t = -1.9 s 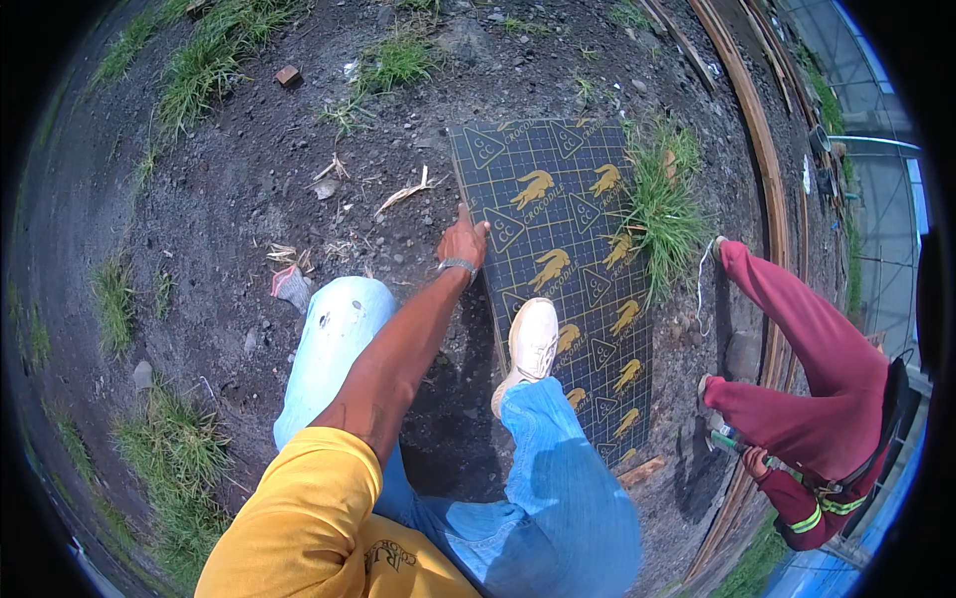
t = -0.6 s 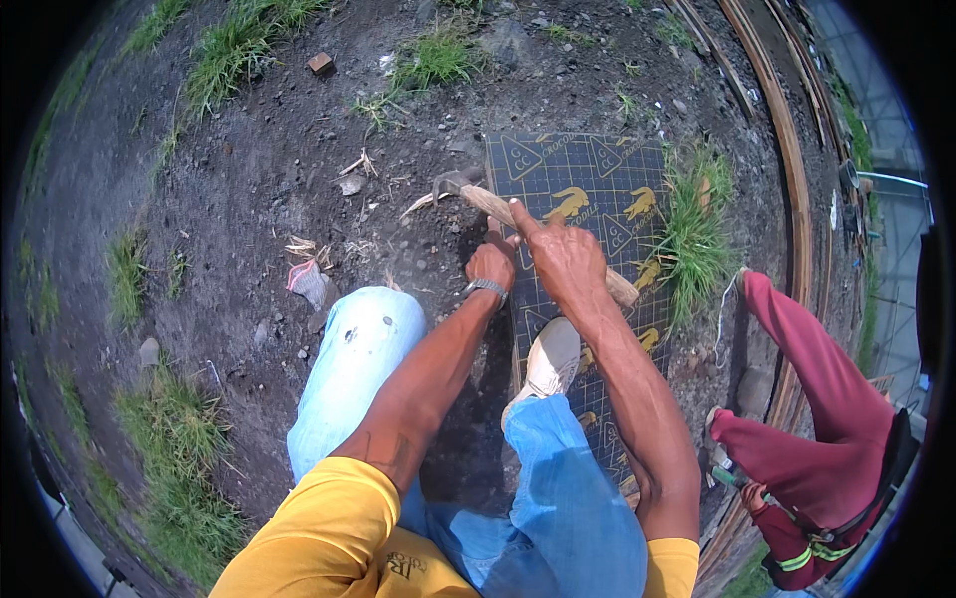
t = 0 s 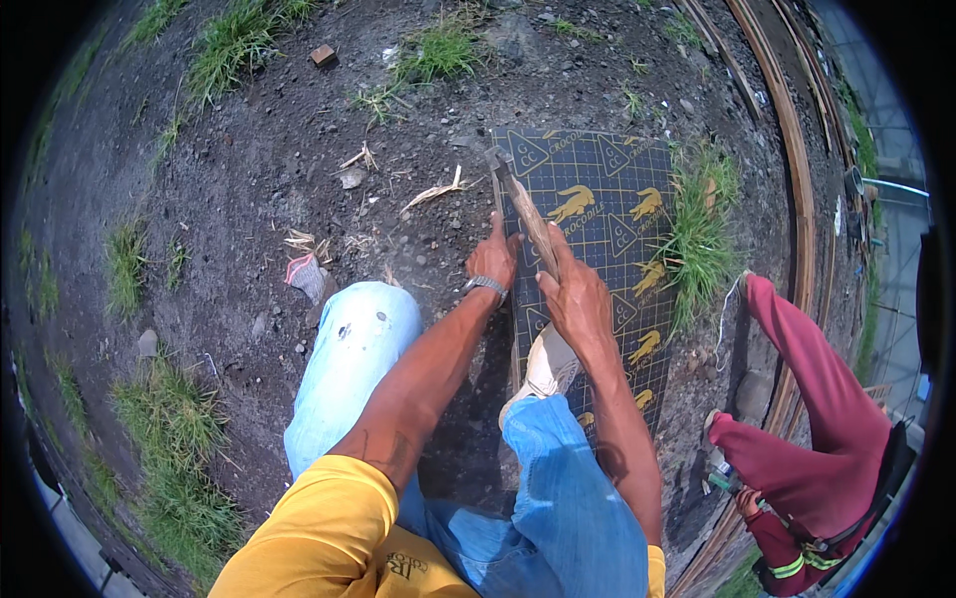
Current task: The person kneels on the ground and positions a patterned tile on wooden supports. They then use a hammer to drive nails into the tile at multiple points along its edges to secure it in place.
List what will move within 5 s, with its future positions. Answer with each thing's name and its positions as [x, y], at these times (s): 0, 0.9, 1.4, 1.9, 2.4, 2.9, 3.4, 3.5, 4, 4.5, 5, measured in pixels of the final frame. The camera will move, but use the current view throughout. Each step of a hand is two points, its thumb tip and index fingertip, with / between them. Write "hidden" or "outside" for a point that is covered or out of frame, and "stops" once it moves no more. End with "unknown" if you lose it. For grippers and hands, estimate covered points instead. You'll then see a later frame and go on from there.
claw hammer with wooden handle: [530, 217] [567, 225] [567, 233] [571, 236] [568, 236] [569, 238] [571, 245] [573, 247] [574, 252] [568, 212] [546, 204]
left hand: [521, 238]/[495, 216] [506, 208]/[493, 177] [494, 196]/[489, 180] [492, 182]/[494, 169] [485, 188]/[492, 178] [476, 173]/[483, 180] [507, 153]/[507, 152] [506, 156]/[506, 152] [505, 161]/[505, 155] stops
right hand: [545, 278]/[555, 223] [566, 277]/[585, 238] [576, 289]/[590, 252] [577, 291]/[589, 254] [573, 291]/[589, 257] [573, 293]/[587, 258] [572, 300]/[588, 266] [573, 302]/[588, 268] [568, 301]/[584, 273] [556, 266]/[573, 247] [544, 246]/[559, 239]

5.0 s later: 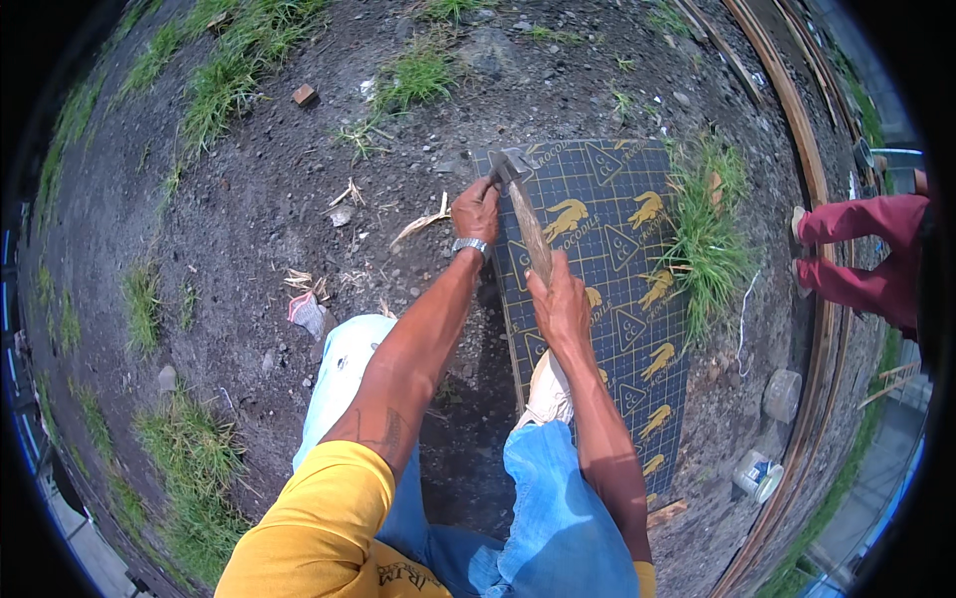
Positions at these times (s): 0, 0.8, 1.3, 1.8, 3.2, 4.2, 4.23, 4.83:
claw hammer with wooden handle: [530, 224] [570, 234] [608, 183] [634, 169] [531, 226] [821, 266] [810, 255] [817, 264]
left hand: [494, 187]/[495, 181] [493, 195]/[472, 177] [506, 228]/[477, 208] stops
right hand: [532, 269]/[549, 259] [556, 290]/[571, 288] [559, 264]/[579, 257] [569, 252]/[585, 254] [549, 262]/[565, 252] [632, 212]/[646, 218] [624, 218]/[641, 223] [669, 203]/[677, 215]

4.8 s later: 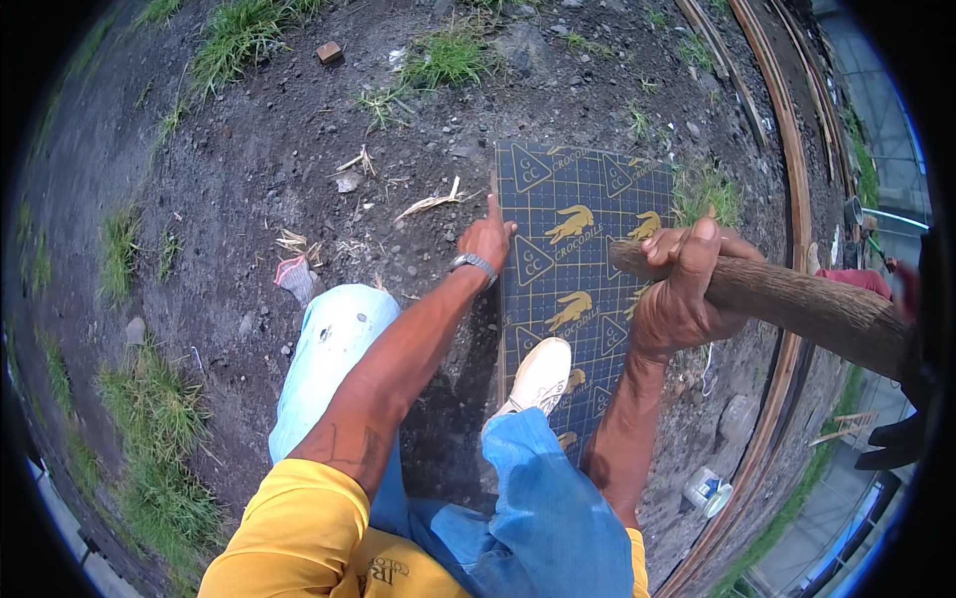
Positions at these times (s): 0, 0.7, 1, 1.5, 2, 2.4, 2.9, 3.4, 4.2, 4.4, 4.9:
claw hammer with wooden handle: [807, 309] [604, 211] [680, 186] [597, 191] [547, 223] [820, 258] [741, 190] [631, 204] [608, 306] [606, 421] [590, 478]
left hand: [511, 225]/[488, 198] [511, 223]/[488, 197] [509, 224]/[488, 202] [510, 224]/[489, 203] [510, 225]/[486, 206] [512, 224]/[483, 204] [513, 224]/[483, 208] [514, 224]/[482, 206] [515, 226]/[489, 201] [509, 228]/[493, 205] [516, 216]/[520, 207]
right hand: [693, 234]/[696, 245] [575, 252]/[589, 250] [608, 245]/[618, 245] [566, 257]/[583, 250] [556, 270]/[570, 258] [767, 192]/[765, 205] [644, 224]/[652, 229] [587, 264]/[605, 257] [590, 366]/[602, 363] [580, 460]/[590, 457] [550, 506]/[558, 505]

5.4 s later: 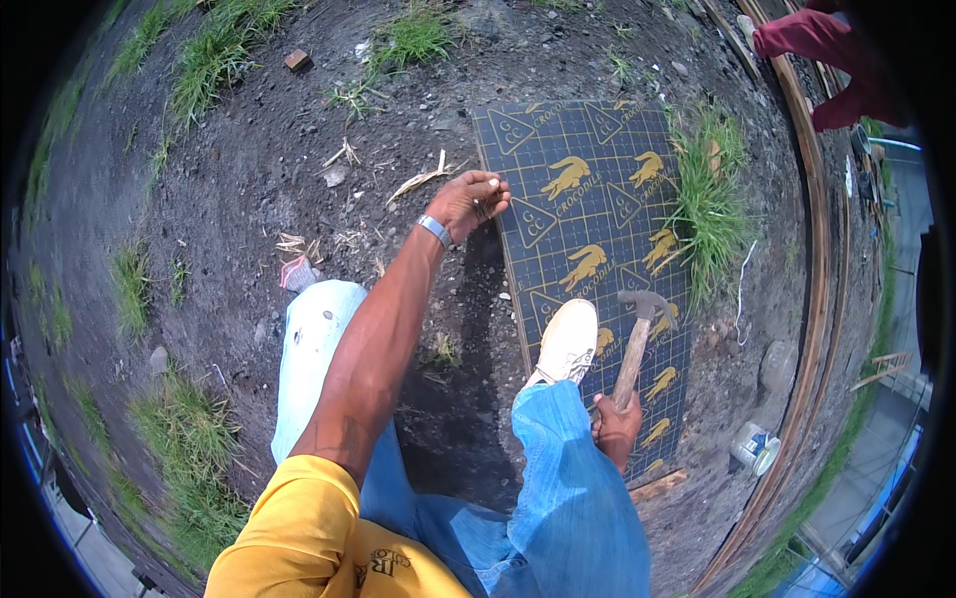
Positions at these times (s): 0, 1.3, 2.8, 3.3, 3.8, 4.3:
claw hammer with wooden handle: [633, 353] [584, 280] [770, 243] [788, 208] [607, 204] [563, 237]
left hand: [496, 182]/[498, 177] [509, 198]/[513, 192] [467, 181]/[490, 148] [461, 174]/[491, 147] [455, 183]/[491, 143] [461, 187]/[495, 144]
right hand: [601, 398]/[612, 396] [570, 343]/[583, 337] [624, 275]/[637, 281] [653, 256]/[665, 263] [581, 279]/[594, 274] [558, 298]/[573, 285]

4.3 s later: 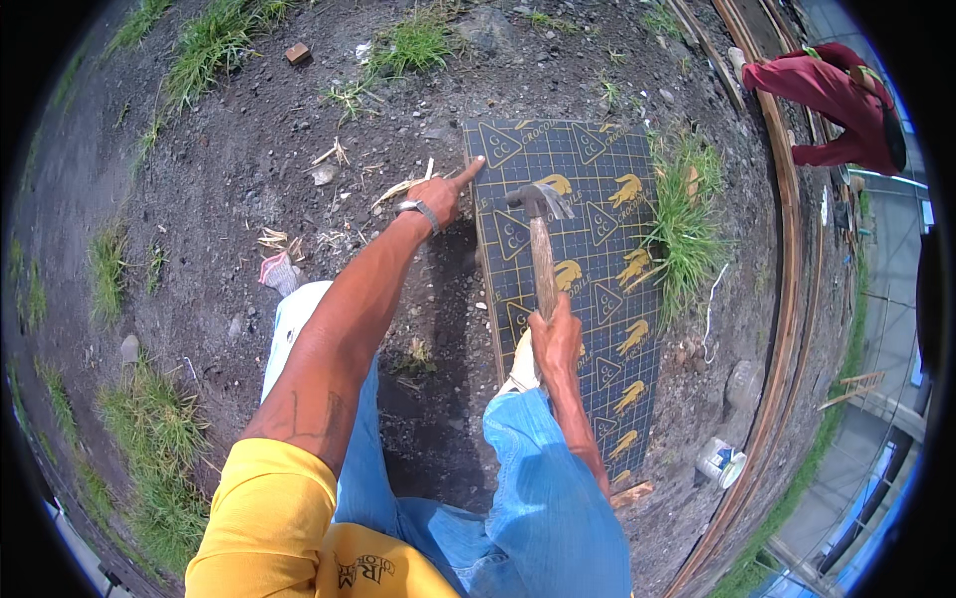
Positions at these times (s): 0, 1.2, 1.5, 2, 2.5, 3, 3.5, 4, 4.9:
claw hammer with wooden handle: [542, 251] [547, 273] [612, 387] [592, 451] [575, 498] [591, 347] [563, 371] [557, 374] [557, 377]
left hand: [446, 196]/[482, 157] [476, 170]/[477, 167] [521, 249]/[519, 246] [571, 312]/[576, 301] [620, 422]/[626, 413] [569, 454]/[599, 458] [502, 358]/[508, 345] [564, 236]/[560, 236] [475, 306]/[482, 295]
right hand: [534, 310]/[549, 298] [545, 329]/[563, 320] [583, 431]/[595, 428] [544, 468]/[557, 464] [554, 527]/[566, 525] [548, 405]/[553, 398] [538, 397]/[552, 393] [531, 401]/[548, 397] [532, 403]/[547, 398]

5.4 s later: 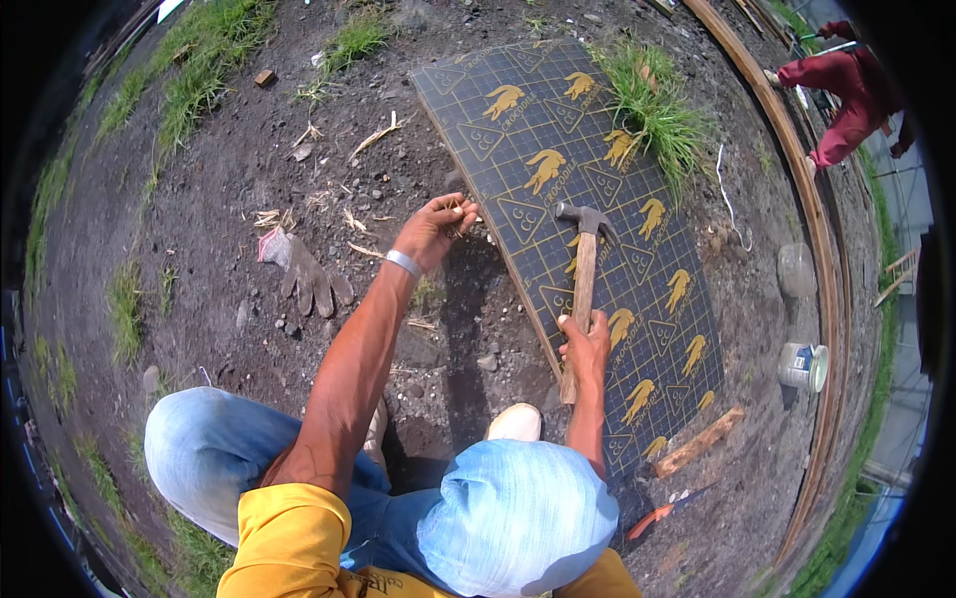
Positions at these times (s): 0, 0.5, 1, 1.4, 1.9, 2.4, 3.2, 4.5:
claw hammer with wooden handle: [584, 281] [565, 297] [574, 238] [518, 220] [568, 178] [770, 236] [525, 224] [547, 285]
bunch of small nails: [456, 227] [465, 200] hidden hidden hidden hidden hidden [441, 213]
left hand: [458, 205]/[461, 195] [475, 173]/[474, 169] [483, 175]/[485, 173] [484, 176]/[486, 174] [447, 165]/[459, 145] [439, 173]/[463, 151] [441, 170]/[465, 149] [441, 191]/[452, 184]
right hand: [565, 316]/[579, 315] [531, 338]/[538, 337] [539, 306]/[554, 305] [513, 282]/[536, 276] [534, 259]/[556, 256] [616, 227]/[623, 241] [519, 292]/[541, 282] [528, 347]/[544, 345]

